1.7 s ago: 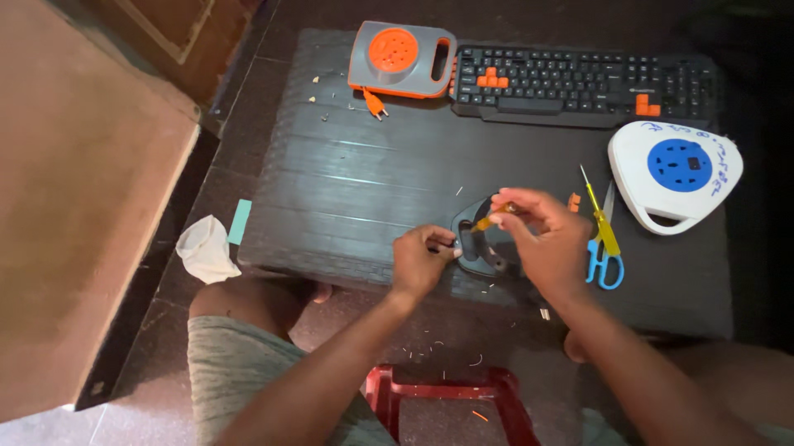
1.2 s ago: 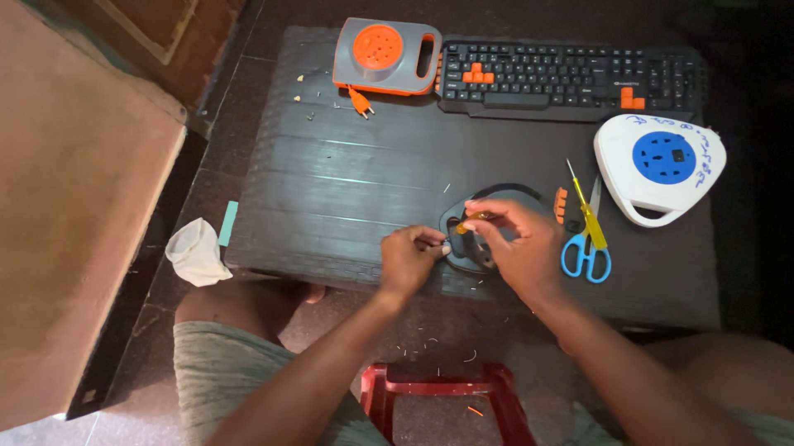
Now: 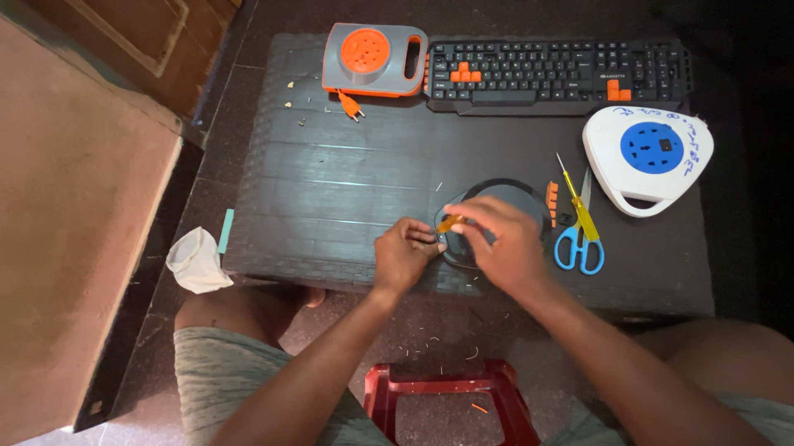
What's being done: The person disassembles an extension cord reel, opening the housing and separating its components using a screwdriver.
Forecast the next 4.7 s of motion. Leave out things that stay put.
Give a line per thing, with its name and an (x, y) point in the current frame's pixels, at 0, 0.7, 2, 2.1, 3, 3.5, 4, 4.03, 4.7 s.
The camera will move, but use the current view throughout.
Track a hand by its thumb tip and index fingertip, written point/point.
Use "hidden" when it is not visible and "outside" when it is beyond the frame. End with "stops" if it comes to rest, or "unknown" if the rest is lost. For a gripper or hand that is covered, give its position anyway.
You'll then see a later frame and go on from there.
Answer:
amber-handled screwdriver: (449, 223) (467, 216) (458, 223) (458, 222) (461, 222) stops
left hand: (443, 244)/(428, 231) (446, 242)/(442, 248) (446, 243)/(442, 247) (445, 241)/(440, 247) (448, 242)/(438, 240) (447, 243)/(436, 240) (445, 244)/(437, 236) (446, 243)/(436, 235) (446, 239)/(444, 232)
right hand: (459, 227)/(449, 208) (470, 213)/(466, 191) (467, 221)/(450, 201) (466, 225)/(446, 202) (463, 224)/(452, 197) (461, 229)/(448, 206) (461, 233)/(449, 211) (460, 233)/(450, 212) (468, 226)/(460, 208)

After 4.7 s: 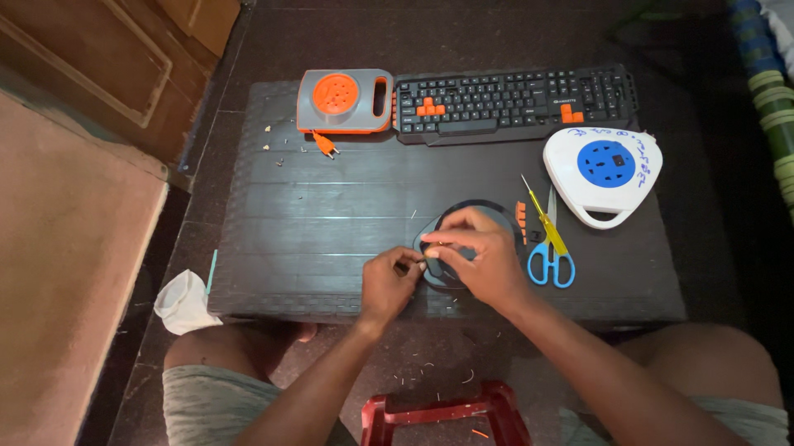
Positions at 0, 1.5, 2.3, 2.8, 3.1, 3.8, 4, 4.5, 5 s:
black and beige extension cord reel: (466, 243) (460, 252) (467, 252) (467, 249) (467, 251) (470, 260) stops
amber-handled screwdriver: (433, 248) (516, 304) (454, 284) (453, 291) (452, 292) (457, 267) (453, 246) (446, 241) (453, 242)
left hand: (423, 263)/(420, 256) (417, 253)/(410, 251) (411, 259)/(414, 257) (413, 264)/(413, 251) (420, 257)/(414, 255) (405, 244)/(401, 244) (384, 248)/(381, 243) (352, 241)/(353, 236) (369, 245)/(368, 241)
right hand: (436, 250)/(426, 233) (496, 252)/(490, 215) (465, 245)/(455, 242) (455, 251)/(448, 254) (454, 252)/(447, 256) (466, 239)/(459, 251) (468, 239)/(460, 252) (462, 242)/(456, 241) (470, 245)/(460, 241)

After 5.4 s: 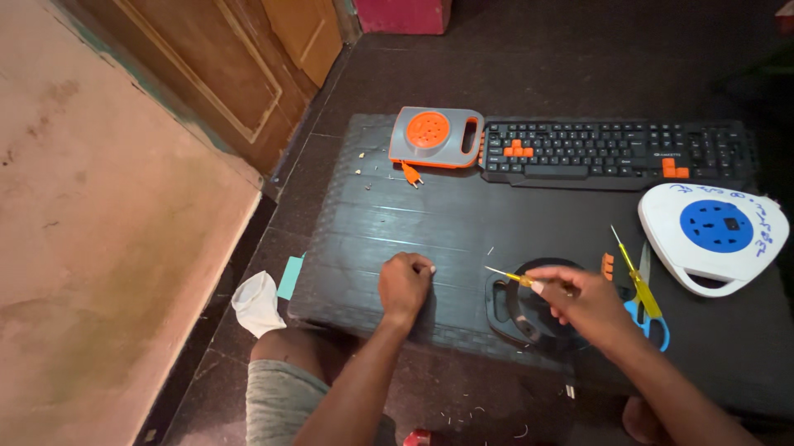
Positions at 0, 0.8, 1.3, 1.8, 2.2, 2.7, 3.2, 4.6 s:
black and beige extension cord reel: (537, 302) (537, 302) (521, 289) (515, 301) (520, 317) (528, 313) (514, 315) (512, 306)
amber-handled screwdriver: (522, 280) (566, 278) (572, 285) (568, 288) (550, 281) (564, 271) (534, 278) (509, 284)
left hand: (430, 266)/(428, 264) (448, 267)/(438, 272) (490, 302)/(470, 255) (490, 320)/(465, 284) (485, 324)/(478, 297) (496, 340)/(471, 329) (490, 319)/(491, 313) (492, 315)/(491, 313)
right hand: (538, 288)/(527, 277) (580, 264)/(573, 262) (592, 259)/(573, 264) (579, 258)/(560, 268) (557, 252)/(542, 266) (591, 248)/(573, 255) (546, 266)/(541, 263) (501, 287)/(503, 274)

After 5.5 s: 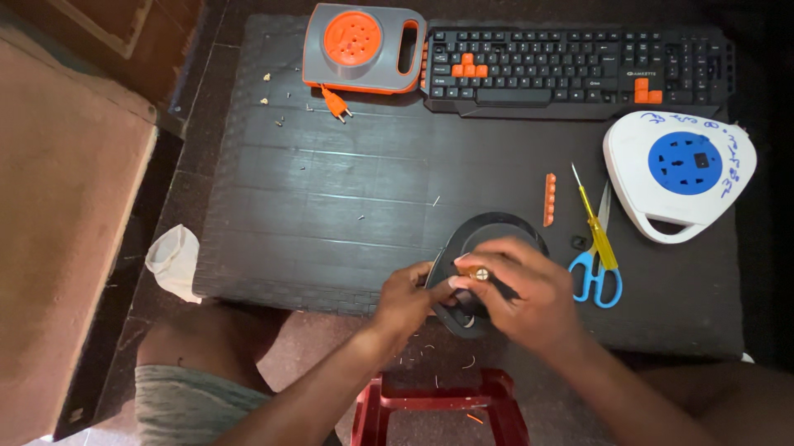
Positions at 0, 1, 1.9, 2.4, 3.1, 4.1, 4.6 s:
right hand: (460, 281)/(462, 256) (478, 263)/(461, 231) (474, 281)/(449, 257) (459, 280)/(458, 250) (459, 294)/(456, 262) (464, 272)/(468, 252) (462, 293)/(461, 274)

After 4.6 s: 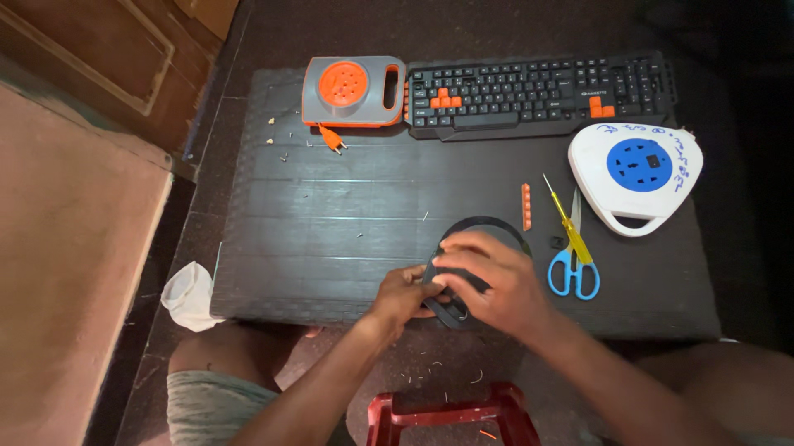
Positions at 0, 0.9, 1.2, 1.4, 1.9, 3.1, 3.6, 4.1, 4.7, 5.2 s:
amber-handled screwdriver: (444, 263) (445, 255) (446, 254) (445, 254) (446, 253) (451, 258) (451, 259) (450, 256) (452, 253) (457, 250)
right hand: (444, 275)/(441, 257) (454, 263)/(438, 240) (458, 254)/(442, 235) (459, 254)/(441, 234) (462, 251)/(445, 235) (453, 264)/(450, 244) (451, 268)/(446, 249) (456, 261)/(447, 243) (467, 257)/(451, 238) (468, 256)/(459, 234)

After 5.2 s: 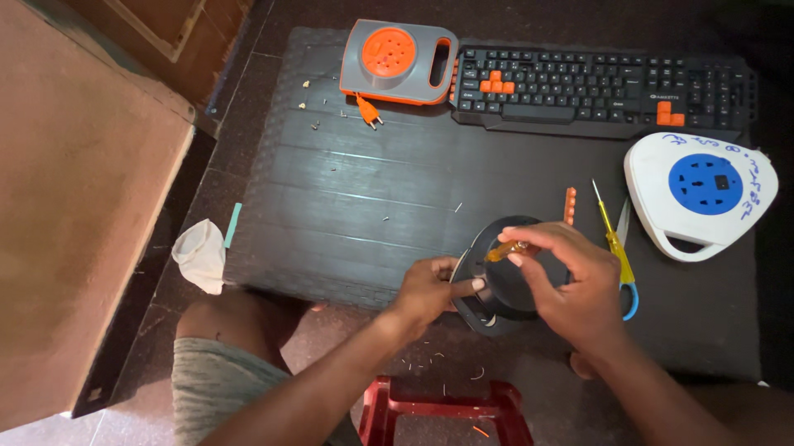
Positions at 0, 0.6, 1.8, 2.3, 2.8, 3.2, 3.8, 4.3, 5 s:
black and beige extension cord reel: (506, 271) (505, 272) (480, 264) (488, 248) (494, 255) (488, 268) (473, 266) (481, 257) (409, 243)
amber-handled screwdriver: (504, 250) (495, 257) (514, 255) (535, 243) (529, 293) (535, 305) (528, 311) (504, 339) (549, 274)
left hand: (479, 282)/(478, 271) (480, 283)/(479, 271) (434, 247)/(445, 216) (465, 287)/(451, 281) (456, 275)/(438, 295) (465, 285)/(439, 277) (469, 283)/(436, 255) (457, 289)/(484, 267) (384, 257)/(387, 258)
right hand: (515, 258)/(510, 234) (511, 265)/(502, 246) (538, 227)/(531, 217) (560, 214)/(550, 203) (554, 267)/(542, 253) (552, 280)/(537, 264) (537, 281)/(520, 263) (492, 301)/(474, 294) (528, 273)/(512, 261)

